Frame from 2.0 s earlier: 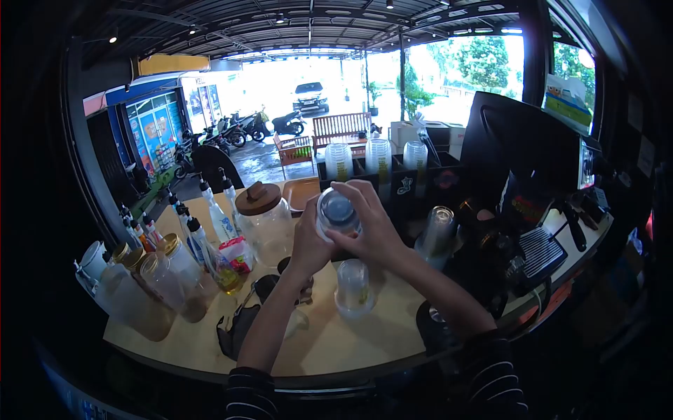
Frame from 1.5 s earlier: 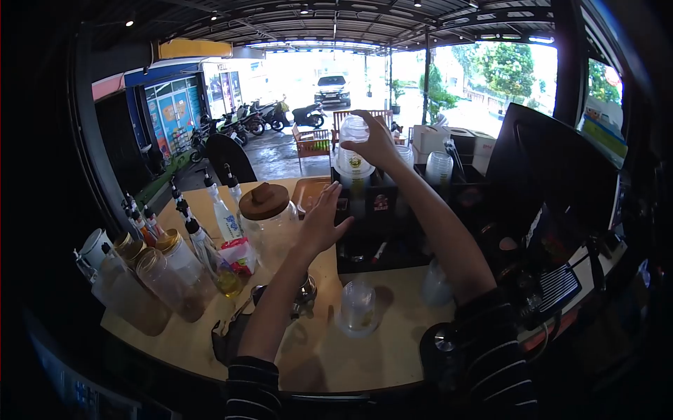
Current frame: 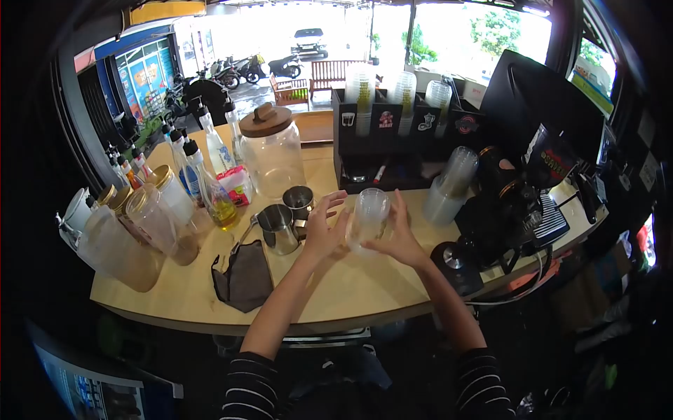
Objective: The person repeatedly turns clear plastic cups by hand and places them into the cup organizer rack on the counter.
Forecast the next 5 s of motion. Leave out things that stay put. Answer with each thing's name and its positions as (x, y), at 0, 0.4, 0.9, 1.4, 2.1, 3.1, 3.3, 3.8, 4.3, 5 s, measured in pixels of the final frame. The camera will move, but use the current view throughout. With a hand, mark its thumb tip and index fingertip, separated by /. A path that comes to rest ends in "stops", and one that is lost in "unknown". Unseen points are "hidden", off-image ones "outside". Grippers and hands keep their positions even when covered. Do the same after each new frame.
clear plastic cup: hidden (380, 205) (382, 206) (380, 209) (352, 194) (315, 220) (316, 204) (431, 161) (458, 71) (448, 83)
left hand: (347, 210)/(343, 193) (361, 235)/(345, 205) (370, 250)/(353, 214) (372, 258)/(354, 211) (349, 225)/(302, 169) (303, 210)/(298, 192) (322, 200)/(321, 188) (424, 190)/(407, 129) (407, 134)/(397, 98) (410, 137)/(400, 101)
right hand: (363, 246)/(399, 191) (359, 238)/(381, 209) (365, 239)/(382, 212) (361, 245)/(384, 209) (378, 220)/(388, 166) (360, 210)/(343, 197) (352, 224)/(337, 206) (402, 188)/(424, 136) (446, 74)/(457, 46) (431, 91)/(437, 74)

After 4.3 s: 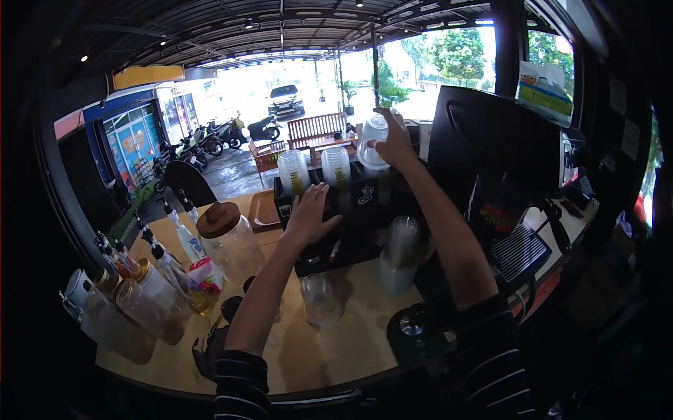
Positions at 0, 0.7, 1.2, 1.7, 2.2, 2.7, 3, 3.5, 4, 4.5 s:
clear plastic cup: (374, 142) (379, 149) (379, 152) (364, 168) hidden hidden hidden hidden hidden hidden
clear plastic cup: hidden hidden hidden hidden (317, 293) (328, 286) (340, 282) (343, 267) (285, 300) (272, 303)
left hand: (339, 217)/(324, 182) (343, 220)/(328, 185) (340, 215)/(325, 183) (296, 274)/(287, 252) (299, 304)/(295, 286) (314, 316)/(305, 290) (316, 324)/(306, 294) (325, 332)/(312, 300) (281, 317)/(266, 285) (260, 316)/(260, 293)
right hand: (370, 143)/(375, 109) (366, 160)/(373, 138) (363, 162)/(380, 136) (306, 272)/(320, 227) (313, 325)/(328, 285) (312, 321)/(320, 294) (322, 315)/(329, 290) (323, 301)/(349, 259) (308, 323)/(302, 286) (304, 314)/(294, 304)

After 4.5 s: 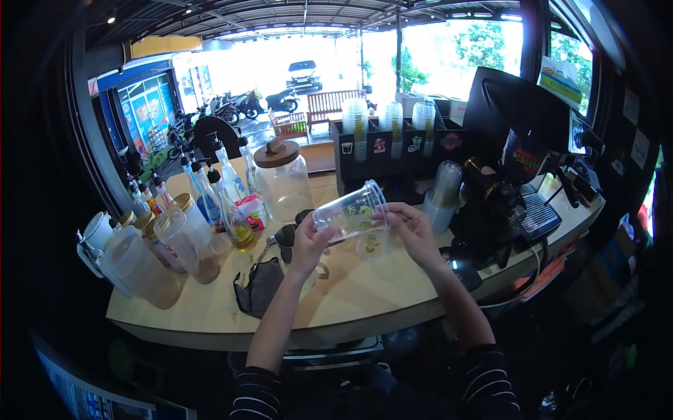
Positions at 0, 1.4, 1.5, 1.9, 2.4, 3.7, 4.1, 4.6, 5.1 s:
clear plastic cup: (350, 212) (351, 205) (349, 205) (380, 185) (407, 92) (396, 106) (395, 114) hidden hidden
clear plastic cup: (372, 241) (372, 241) (372, 241) (372, 241) (372, 241) (372, 241) (372, 241) (366, 227) (357, 235)
left hand: (334, 228)/(329, 211) (343, 211)/(346, 204) (354, 210)/(349, 200) (391, 206)/(365, 173) (396, 149)/(376, 120) (399, 164)/(392, 145) (390, 221)/(381, 201) (358, 215)/(343, 216) (351, 243)/(341, 221)
right hand: (389, 215)/(377, 208) (380, 230)/(372, 220) (378, 232)/(370, 224) (394, 211)/(412, 172) (400, 96)/(412, 69) (384, 115)/(395, 94) (385, 188)/(391, 171) (390, 241)/(384, 233) (388, 234)/(375, 228)

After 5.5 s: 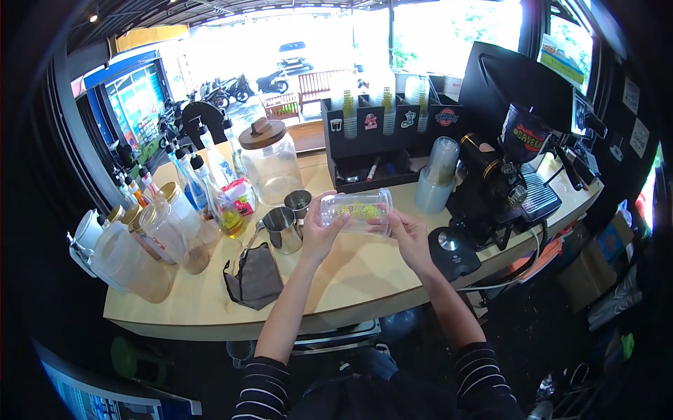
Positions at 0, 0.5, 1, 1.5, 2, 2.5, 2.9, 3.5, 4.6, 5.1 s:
clear plastic cup: (355, 212) (372, 168) (421, 71) (417, 84) (417, 86) (424, 82) (438, 79) hidden hidden hidden
stack of clear plastic cups: (437, 175) (437, 175) (437, 175) (437, 175) (437, 175) (437, 175) (440, 174) (354, 188) (353, 199) (353, 199)
clear plastic cup: hidden hidden hidden hidden hidden hidden hidden (352, 173) (334, 134) (324, 149)
left hand: (348, 213)/(338, 194) (394, 175)/(365, 146) (404, 119)/(385, 89) (397, 136)/(382, 102) (398, 136)/(384, 101) (416, 142)/(398, 106) (449, 196)/(431, 160) (368, 213)/(334, 176) (348, 183)/(302, 155) (321, 173)/(295, 139)
right hand: (389, 213)/(375, 207) (407, 181)/(419, 151) (416, 65)/(425, 44) (407, 74)/(410, 60) (403, 89)/(409, 77) (404, 84)/(413, 67) (422, 121)/(426, 91) (365, 204)/(366, 168) (353, 168)/(358, 115) (356, 151)/(343, 139)

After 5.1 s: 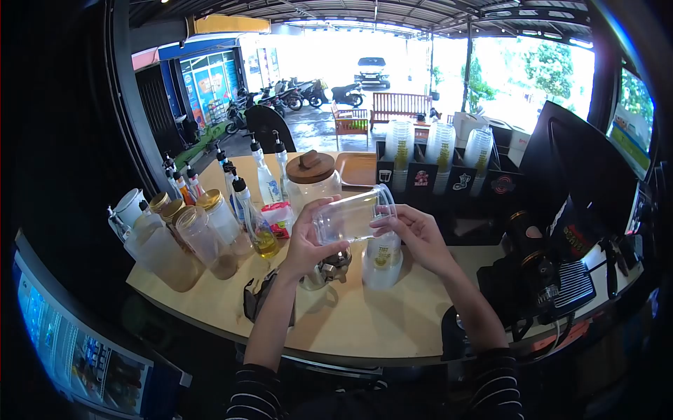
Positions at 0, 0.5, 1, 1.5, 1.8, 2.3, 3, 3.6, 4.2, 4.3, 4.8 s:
clear plastic cup: (354, 216) (371, 212) (381, 214) (386, 217) (396, 216) (425, 201) (432, 124) (402, 133) stops
left hand: (346, 240)/(329, 197) (355, 217)/(346, 199) (374, 235)/(355, 199) (380, 241)/(361, 200) (389, 237)/(370, 194) (407, 194)/(399, 186) (410, 168)/(389, 126) (388, 194)/(383, 167) (387, 196)/(383, 168) (387, 196)/(384, 168) (382, 255)/(367, 218)
right hand: (385, 229)/(378, 208) (406, 232)/(394, 218) (417, 222)/(404, 212) (420, 227)/(408, 217) (426, 227)/(412, 218) (442, 231)/(433, 217) (415, 130)/(426, 98) (383, 120)/(386, 107) (383, 128)/(387, 115) (385, 133)/(388, 117) (389, 206)/(404, 176)

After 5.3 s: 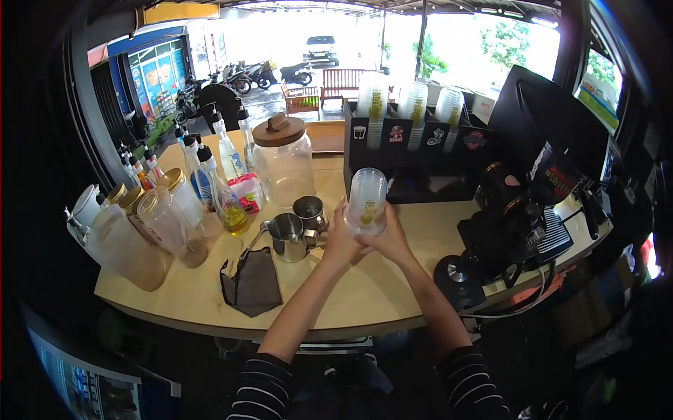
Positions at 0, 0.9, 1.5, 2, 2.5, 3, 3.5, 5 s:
clear plastic cup: (367, 195) (346, 213) (326, 234) (362, 196) (443, 91) (420, 91) (416, 96) (413, 96)
left hand: (379, 237)/(340, 200) (339, 235)/(292, 165) (322, 251)/(306, 211) (372, 210)/(348, 170) (418, 151)/(405, 105) (407, 162)/(403, 117) (408, 163)/(403, 117) (368, 251)/(346, 208)
right hand: (357, 238)/(378, 196) (366, 250)/(378, 189) (368, 239)/(366, 212) (394, 232)/(420, 195) (431, 97)/(446, 66) (400, 83)/(410, 62) (397, 96)/(409, 74) (358, 247)/(376, 210)

